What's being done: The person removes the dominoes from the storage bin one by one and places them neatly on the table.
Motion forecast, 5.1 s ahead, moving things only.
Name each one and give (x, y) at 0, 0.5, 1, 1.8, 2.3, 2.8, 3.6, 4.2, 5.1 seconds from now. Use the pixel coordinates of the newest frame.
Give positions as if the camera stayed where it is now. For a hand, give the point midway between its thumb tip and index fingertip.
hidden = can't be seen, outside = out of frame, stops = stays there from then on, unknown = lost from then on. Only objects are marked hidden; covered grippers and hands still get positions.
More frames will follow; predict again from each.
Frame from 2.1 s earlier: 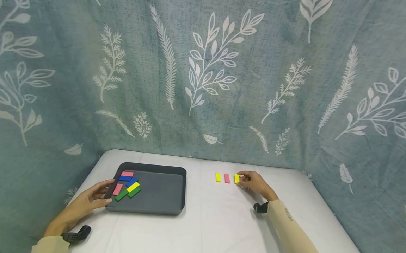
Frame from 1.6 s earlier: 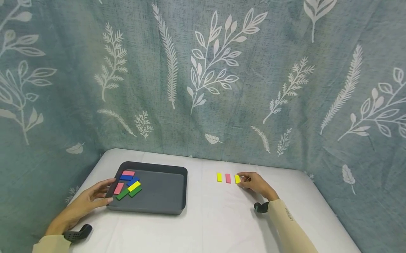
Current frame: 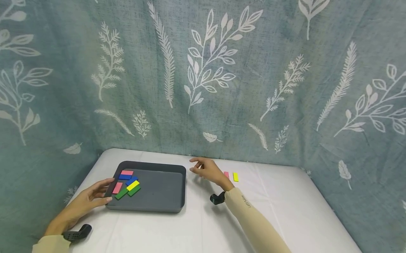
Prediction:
yellow domino: (133, 186) (133, 186) (133, 186) (131, 187) (134, 185) (137, 183) (140, 185) (146, 179) (167, 175)
right hand: (195, 164) (174, 169) (156, 175) (143, 186) (144, 184) (149, 182) (147, 183) (153, 177) (173, 173)

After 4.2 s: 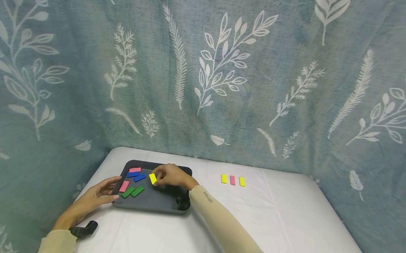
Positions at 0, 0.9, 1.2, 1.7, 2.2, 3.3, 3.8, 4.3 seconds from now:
yellow domino: (153, 179) (173, 176) (183, 176) (196, 174) (212, 175) (246, 181) (252, 182) (251, 182)
right hand: (159, 178) (179, 175) (189, 175) (202, 173) (217, 175) (250, 179) (255, 180) (254, 180)

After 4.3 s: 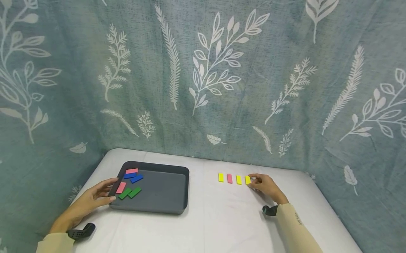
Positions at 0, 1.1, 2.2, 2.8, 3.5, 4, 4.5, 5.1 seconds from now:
right hand: (251, 178) (226, 165) (175, 165) (158, 173) (148, 176) (148, 182) (140, 178) (139, 181)

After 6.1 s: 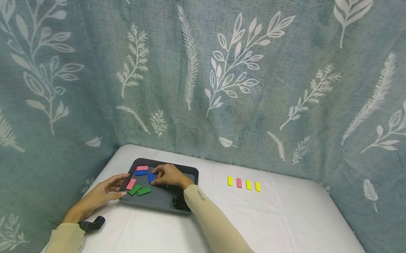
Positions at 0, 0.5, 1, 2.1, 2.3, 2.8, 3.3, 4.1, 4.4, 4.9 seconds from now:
blue domino: (152, 179) (158, 173) (169, 171) (214, 172) (222, 173) (242, 177) (258, 182) (269, 188) stops
right hand: (159, 176) (165, 172) (175, 170) (218, 171) (226, 172) (245, 175) (261, 181) (272, 186) (272, 186) (247, 173)

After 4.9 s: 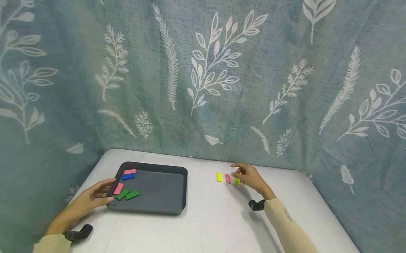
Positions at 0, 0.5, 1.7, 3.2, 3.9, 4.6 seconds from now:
green domino: (132, 195) (132, 195) (132, 195) (137, 194) (139, 192) (153, 185)
right hand: (234, 169) (202, 169) (145, 189) (145, 190) (146, 189) (160, 182)

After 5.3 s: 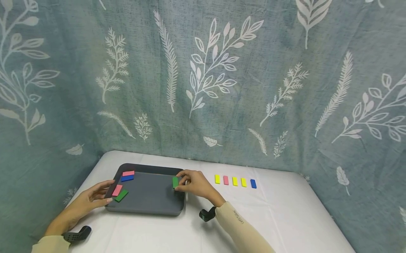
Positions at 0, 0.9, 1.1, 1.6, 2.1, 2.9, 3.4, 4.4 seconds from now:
green domino: (176, 182) (206, 187) (212, 188) (220, 190) stops
right hand: (181, 181) (211, 185) (217, 186) (225, 189) (223, 190) (210, 179) (186, 178) (146, 187)

